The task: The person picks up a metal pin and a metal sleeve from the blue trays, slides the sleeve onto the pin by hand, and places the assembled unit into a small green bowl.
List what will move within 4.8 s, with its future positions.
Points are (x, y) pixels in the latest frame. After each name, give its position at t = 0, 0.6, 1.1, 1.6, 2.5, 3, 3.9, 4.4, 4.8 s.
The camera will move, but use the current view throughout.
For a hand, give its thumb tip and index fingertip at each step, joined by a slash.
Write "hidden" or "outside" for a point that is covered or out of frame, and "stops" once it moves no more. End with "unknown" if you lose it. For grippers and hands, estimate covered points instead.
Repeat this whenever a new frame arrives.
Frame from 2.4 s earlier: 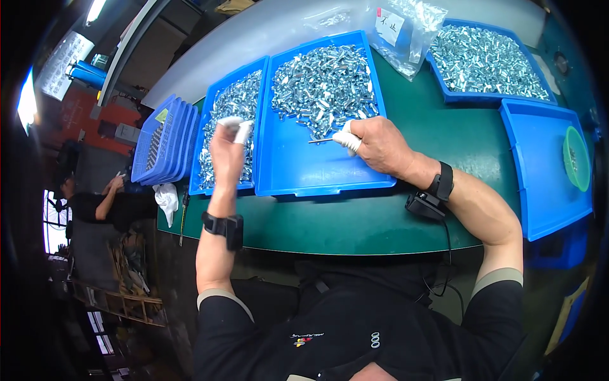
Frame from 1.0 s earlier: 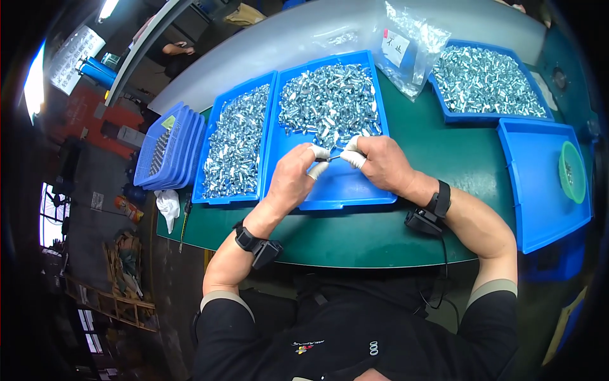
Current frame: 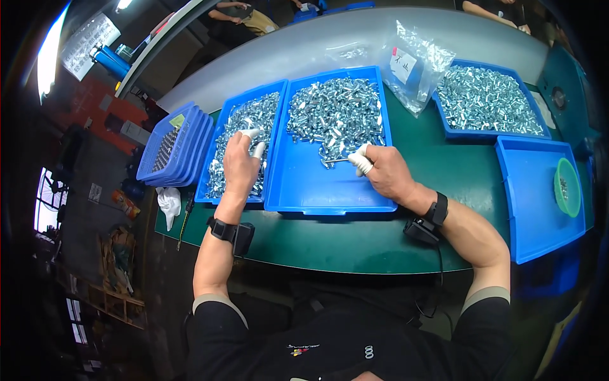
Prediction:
small silver metal sleeve: hidden (316, 149) (326, 161) (334, 164) hidden hidden hidden hidden hidden
small silver metal sleeve: hidden hidden hidden hidden hidden (300, 149) (327, 164) (333, 168) (326, 171)
left hand: (265, 145)/(263, 135) (317, 152)/(315, 144) (325, 168)/(323, 159) (336, 169)/(334, 161) (272, 138)/(272, 128) (300, 155)/(298, 146) (321, 171)/(320, 163) (334, 173)/(332, 165) (321, 174)/(320, 167)

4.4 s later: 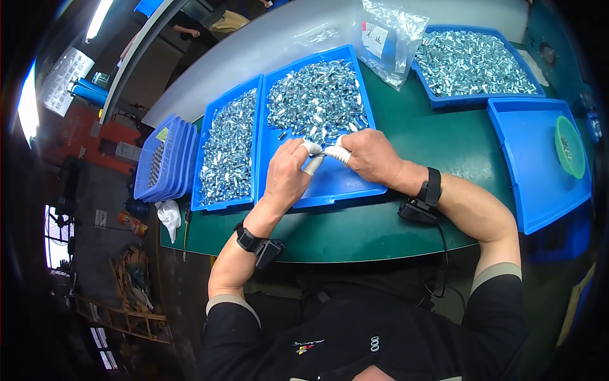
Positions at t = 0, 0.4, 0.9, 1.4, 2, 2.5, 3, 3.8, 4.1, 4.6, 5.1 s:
small silver metal sleeve: hidden hidden hidden (298, 152) (322, 151) hidden hidden hidden hidden hidden hidden
small silver metal sleeve: hidden hidden hidden hidden hidden hidden (283, 131) (318, 151) (323, 154) hidden hidden
left hand: (319, 159)/(316, 152) (307, 163)/(304, 156) (279, 139)/(278, 131) (294, 157)/(291, 150) (325, 157)/(322, 150) (252, 136)/(248, 129) (282, 137)/(279, 129) (320, 158)/(317, 149) (326, 159)/(321, 151) (248, 141)/(245, 129) (287, 148)/(287, 141)
right hand: (332, 150)/(346, 151) (330, 154)/(347, 153) (331, 148)/(337, 145) (331, 146)/(335, 144) (333, 151)/(345, 151) (337, 150)/(343, 150) (329, 148)/(343, 151) (333, 147)/(343, 150) (338, 150)/(345, 152) (330, 144)/(341, 148) (331, 147)/(339, 148)

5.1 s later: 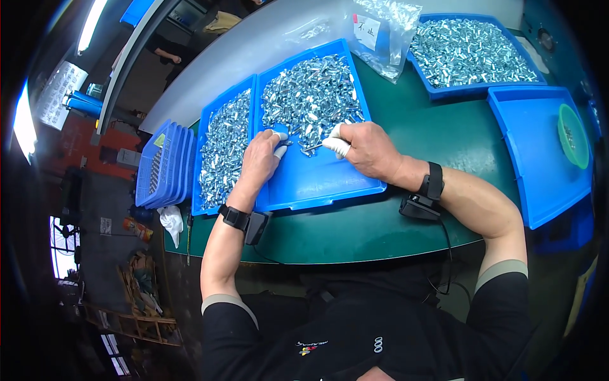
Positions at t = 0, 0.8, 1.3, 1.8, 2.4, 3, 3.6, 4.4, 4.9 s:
thin metal pin: (315, 147) (318, 148) (317, 155) (316, 161) (323, 175) (309, 202) (308, 203) (308, 186) (312, 171)
small silver metal sleeve: (286, 143) (309, 153) (317, 155) (271, 143) hidden hidden hidden hidden hidden
left hand: (283, 148)/(282, 141) (307, 160)/(304, 151) (319, 159)/(316, 152) (269, 150)/(265, 144) (262, 99)/(270, 83) (294, 123)/(302, 101) (264, 129)/(272, 119) (278, 179)/(278, 171) (290, 180)/(287, 172)
right hand: (327, 146)/(335, 146) (327, 144)/(333, 143) (329, 151)/(344, 151) (327, 152)/(337, 147) (340, 169)/(340, 168) (329, 196)/(330, 194) (328, 195)/(323, 192) (325, 185)/(323, 181) (326, 171)/(326, 165)

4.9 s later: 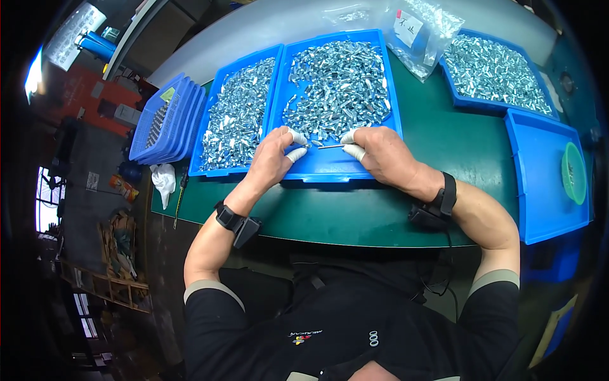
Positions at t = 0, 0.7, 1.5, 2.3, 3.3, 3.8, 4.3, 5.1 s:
thin metal pin: (331, 147) (339, 151) (341, 147) (343, 147) (330, 142) (331, 135) (334, 145) (344, 148)
small silver metal sleeve: (306, 146) (330, 153) (332, 149) (330, 148) hidden hidden hidden hidden
small silver metal sleeve: hidden hidden hidden hidden hidden hidden (316, 143) (334, 150)
left hand: (304, 153)/(302, 145) (322, 158)/(321, 150) (334, 157)/(331, 148) (328, 153)/(327, 144) (230, 143)/(230, 136) (310, 152)/(313, 140) (313, 149)/(313, 142) (329, 157)/(328, 149)
right hand: (346, 150)/(346, 144) (350, 153)/(349, 148) (348, 149)/(348, 139) (350, 145)/(360, 149) (348, 139)/(357, 144) (350, 137)/(354, 139) (348, 144)/(356, 140) (351, 144)/(360, 144)

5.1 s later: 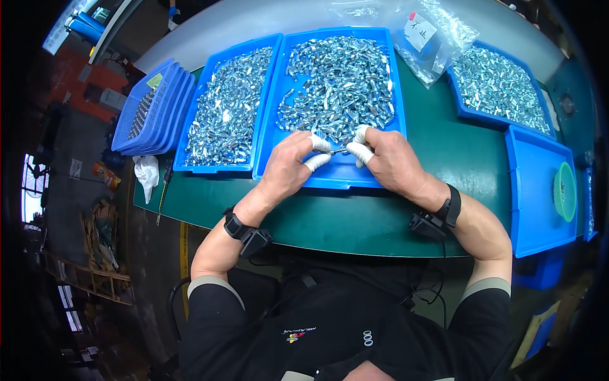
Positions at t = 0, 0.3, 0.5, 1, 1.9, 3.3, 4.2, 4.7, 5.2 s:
thin metal pin: (342, 150) (339, 152) (343, 154) (347, 148) hidden (333, 144) (351, 137) (350, 148) (354, 156)
small silver metal sleeve: (331, 152) (334, 153) (336, 154) (338, 150) (287, 135) hidden hidden hidden hidden
small silver metal sleeve: hidden hidden hidden hidden hidden (316, 146) (343, 137) (342, 149) (344, 156)
left hand: (325, 159)/(325, 150) (333, 160)/(333, 151) (334, 161)/(334, 152) (338, 157)/(336, 147) (284, 139)/(282, 131) (317, 153)/(324, 123) (345, 149)/(345, 127) (342, 155)/(340, 147) (344, 162)/(343, 154)
right hand: (350, 148)/(359, 148) (347, 150)/(356, 154) (347, 152)/(359, 157) (353, 152)/(354, 146) (365, 118)/(365, 123) (347, 140)/(353, 139) (354, 136)/(356, 141) (351, 147)/(361, 155) (358, 160)/(361, 150)

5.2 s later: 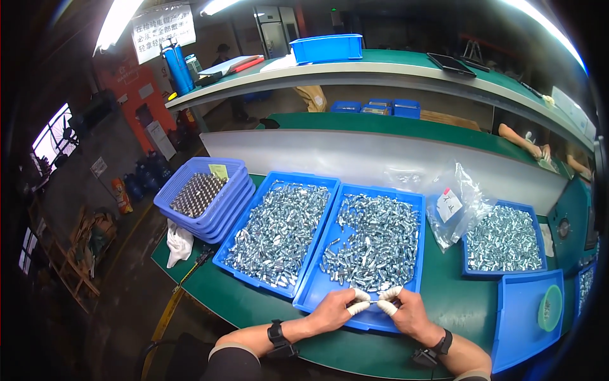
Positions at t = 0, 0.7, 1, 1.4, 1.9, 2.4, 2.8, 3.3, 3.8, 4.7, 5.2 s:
thin metal pin: (375, 302) (379, 308) (373, 313) (373, 314) (372, 312) (370, 311) (367, 315) (372, 306) (362, 294) (369, 285) (376, 292)
small silver metal sleeve: (367, 301) (367, 308) (367, 311) (367, 311) (365, 311) (358, 311) (359, 314) (360, 309) hidden hidden hidden
small silver metal sleeve: hidden hidden hidden hidden hidden hidden hidden hidden hidden (347, 283) (367, 291)
left hand: (367, 306)/(367, 299) (366, 312)/(367, 305) (366, 316)/(367, 307) (366, 315)/(367, 306) (364, 315)/(365, 307) (359, 316)/(360, 307) (358, 318)/(359, 308) (358, 313)/(358, 305) (306, 262)/(305, 255) (342, 291)/(350, 276) (361, 297)/(373, 283)
right hand: (377, 305)/(382, 298) (377, 312)/(382, 308) (376, 315)/(382, 315) (375, 319)/(380, 315) (375, 316)/(381, 314) (371, 316)/(379, 313) (369, 321)/(377, 317) (377, 307)/(383, 307) (378, 291)/(379, 293) (384, 283)/(383, 284) (381, 290)/(384, 293)

